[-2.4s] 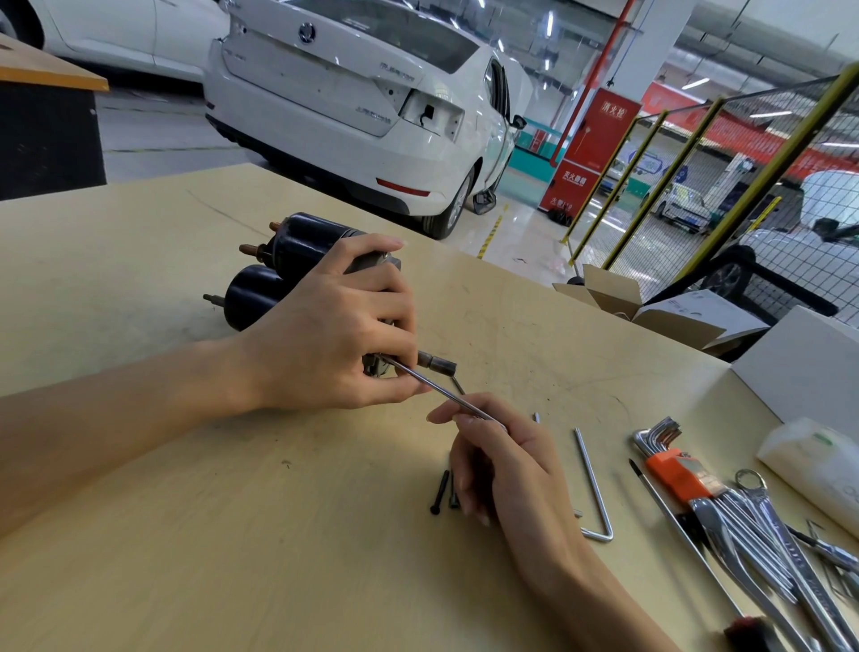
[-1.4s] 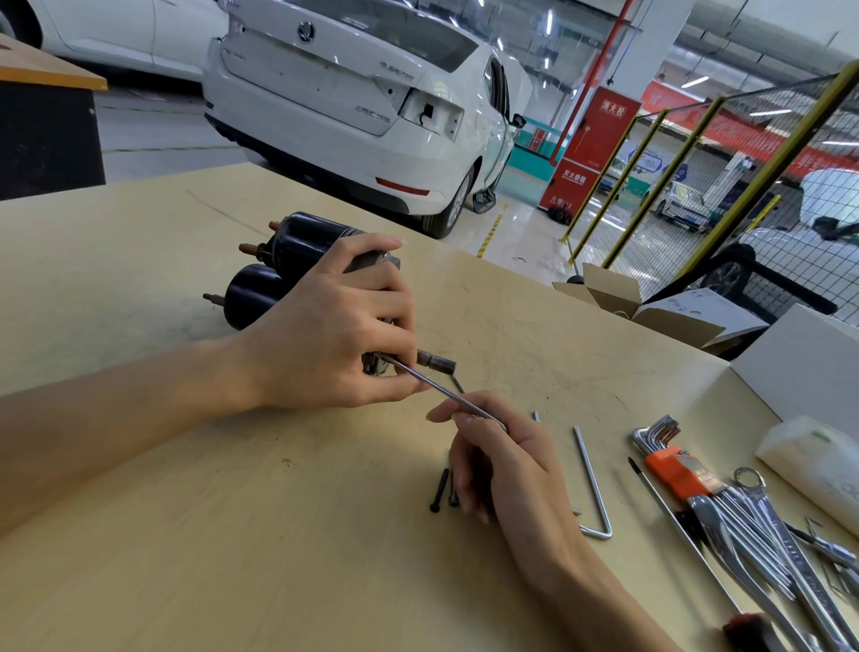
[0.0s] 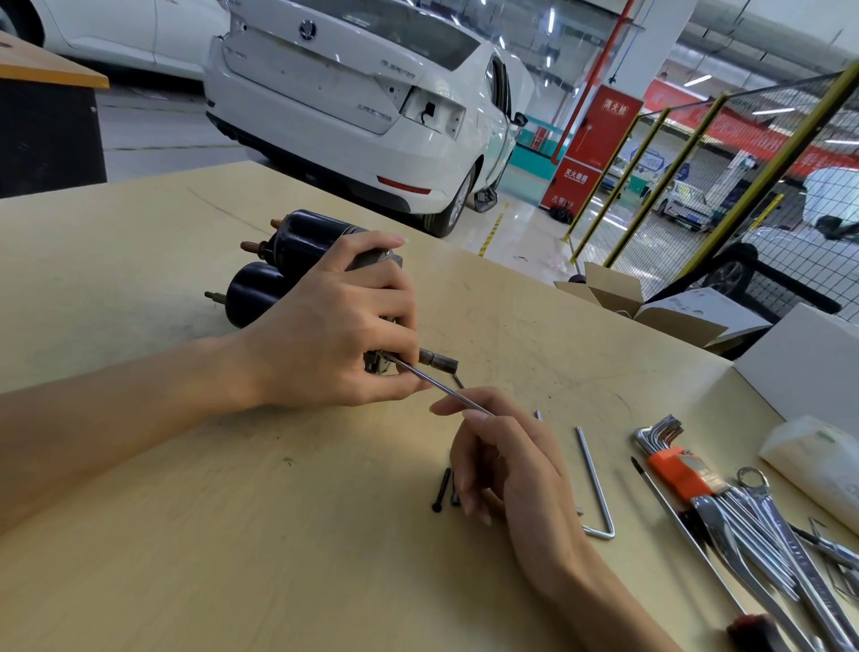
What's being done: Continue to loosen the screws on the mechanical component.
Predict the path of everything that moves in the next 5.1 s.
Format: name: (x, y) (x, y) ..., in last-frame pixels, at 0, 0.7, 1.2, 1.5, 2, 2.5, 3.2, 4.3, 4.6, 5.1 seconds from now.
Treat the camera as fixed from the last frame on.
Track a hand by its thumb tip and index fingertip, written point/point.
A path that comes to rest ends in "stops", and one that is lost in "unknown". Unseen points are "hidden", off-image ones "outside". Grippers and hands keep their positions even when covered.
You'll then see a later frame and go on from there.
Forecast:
silver L-shaped hex key: (450, 390) (451, 390) (451, 391) (450, 390) (451, 391) (454, 393) (464, 384) (460, 385) (463, 383) (471, 387)
right hand: (472, 418)/(429, 424) (474, 420)/(433, 422) (474, 421)/(434, 423) (473, 419)/(433, 423) (472, 417)/(431, 418) (480, 415)/(434, 410) (499, 405)/(473, 397) (478, 384)/(450, 423) (488, 411)/(448, 412) (504, 378)/(459, 400)

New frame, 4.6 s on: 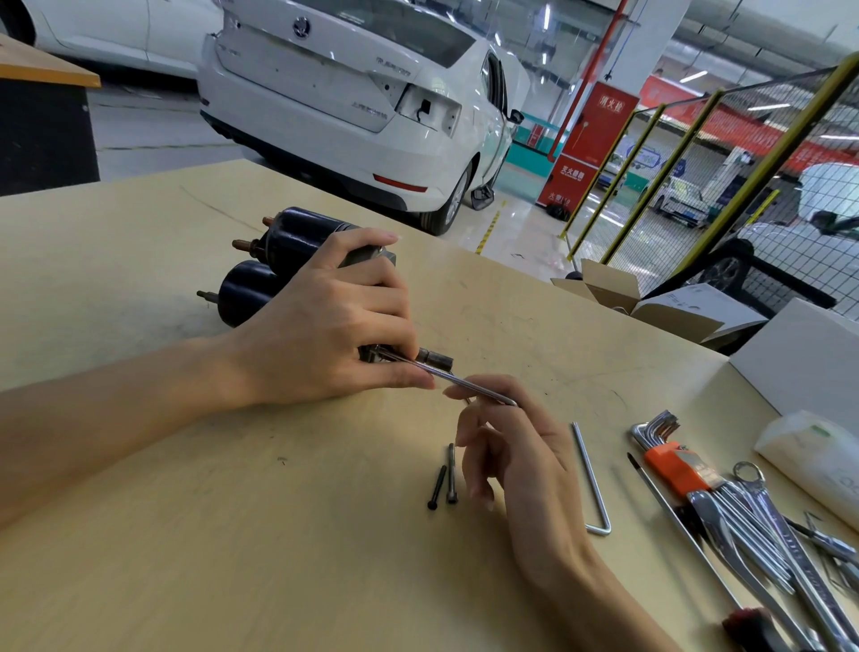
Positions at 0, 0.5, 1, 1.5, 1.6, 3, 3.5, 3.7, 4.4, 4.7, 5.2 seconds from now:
black and grey starter motor: (314, 282) (313, 283) (314, 283) (314, 283) (315, 283) (310, 303) (286, 301) (286, 302) (302, 303) (330, 322) (326, 320)
silver L-shaped hex key: (458, 380) (466, 384) (456, 380) (461, 390) (454, 390) (514, 410) (509, 402) (480, 375) (426, 363) (496, 402) (496, 389)
long dark screw: hidden hidden hidden hidden hidden (382, 351) (382, 351) (382, 351) (385, 344) (473, 409) (457, 440)
left hand: (438, 364)/(408, 353) (439, 358)/(404, 353) (436, 365)/(401, 350) (432, 372)/(410, 361) (433, 376)/(409, 364) (340, 334)/(397, 255) (343, 331)/(394, 253) (342, 330)/(392, 252) (351, 304)/(394, 235) (402, 273)/(357, 259) (399, 255)/(367, 256)
right hand: (483, 409)/(442, 410) (498, 375)/(454, 397) (489, 418)/(450, 435) (513, 369)/(451, 410) (487, 377)/(432, 417) (477, 376)/(474, 479) (514, 358)/(478, 380) (465, 350)/(466, 392) (417, 355)/(425, 387) (482, 401)/(492, 430) (457, 391)/(485, 402)

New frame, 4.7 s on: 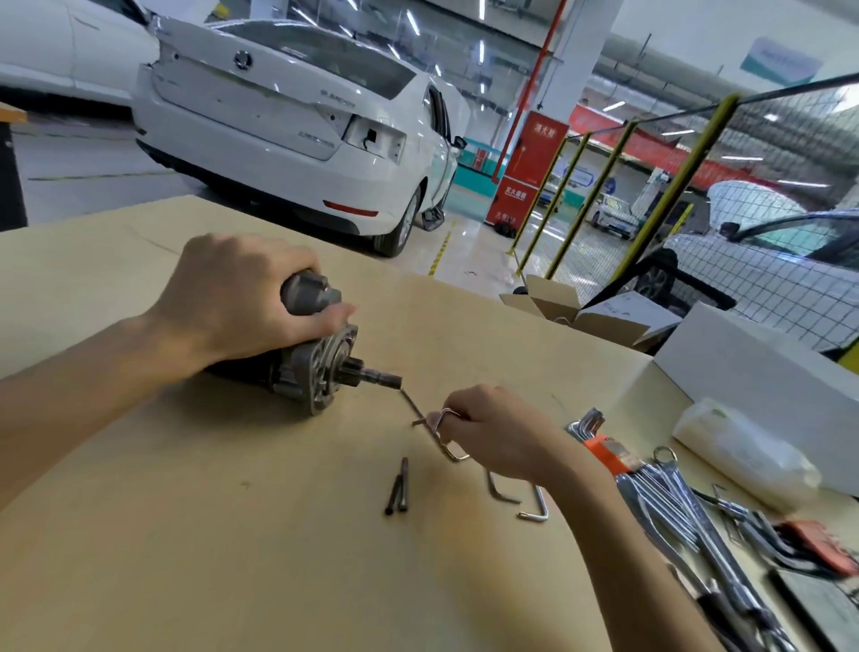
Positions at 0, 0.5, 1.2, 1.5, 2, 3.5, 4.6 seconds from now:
black and grey starter motor: (285, 352) (281, 351) (212, 389) (223, 363) (230, 369) (284, 352) (272, 355)
silver L-shaped hex key: (444, 413) (443, 401) (367, 404) (370, 367) (377, 360) (384, 344) (377, 366)
long dark screw: (423, 421) (401, 446) stops
left hand: (349, 303)/(309, 292) (346, 288)/(317, 289) (323, 295)/(262, 309) (332, 268)/(264, 289) (309, 253)/(317, 300) (278, 278)/(325, 293) (355, 368)/(350, 371)
right hand: (431, 413)/(442, 439) (408, 405)/(435, 414) (343, 358)/(377, 399) (354, 333)/(372, 366) (359, 332)/(375, 374) (433, 323)/(399, 343) (405, 366)/(381, 366)

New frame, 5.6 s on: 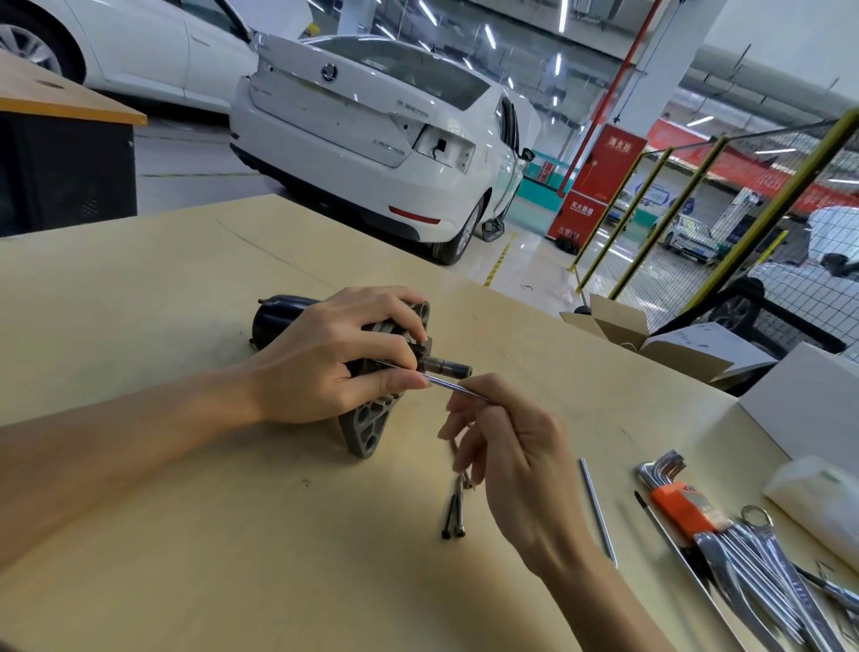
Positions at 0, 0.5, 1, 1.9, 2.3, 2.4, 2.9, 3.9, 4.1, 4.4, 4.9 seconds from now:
silver L-shaped hex key: (444, 383) (455, 375) (461, 359) (451, 376) (451, 386) (449, 380) (445, 384) (448, 384) (451, 385) (446, 380) (447, 389)
right hand: (486, 410)/(444, 417) (499, 419)/(456, 417) (521, 367)/(496, 405) (479, 379)/(481, 403) (486, 394)/(471, 435) (487, 417)/(459, 437) (489, 407)/(452, 416) (474, 380)/(467, 433) (475, 379)/(453, 438) (477, 383)/(460, 399) (497, 376)/(453, 441)

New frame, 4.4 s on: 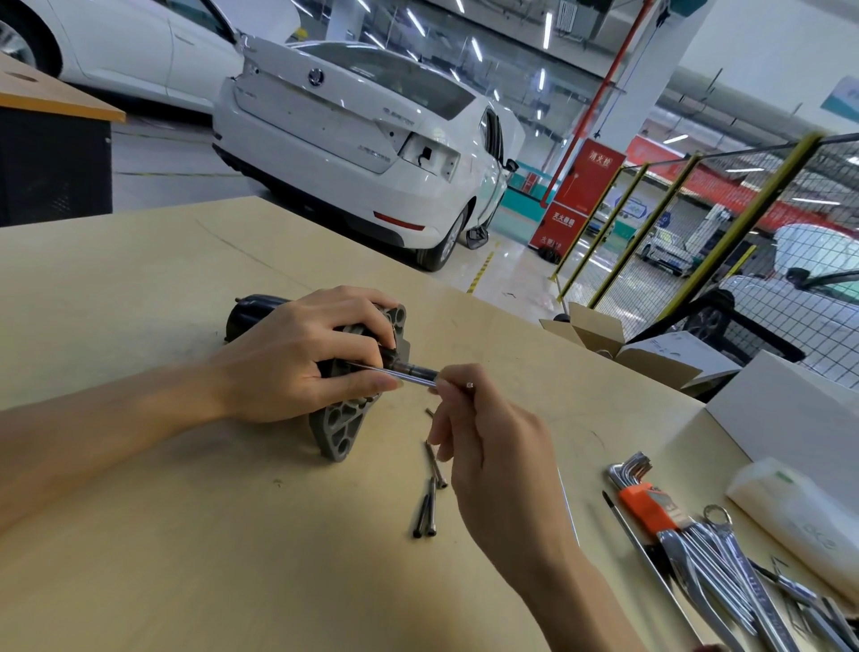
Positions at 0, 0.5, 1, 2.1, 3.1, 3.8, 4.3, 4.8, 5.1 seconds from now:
right hand: (449, 384)/(433, 399) (465, 375)/(424, 439) (448, 386)/(430, 451) (441, 417)/(412, 441) (449, 424)/(399, 425) (455, 388)/(441, 429) (455, 368)/(439, 439) (451, 373)/(438, 433) (450, 377)/(440, 433)

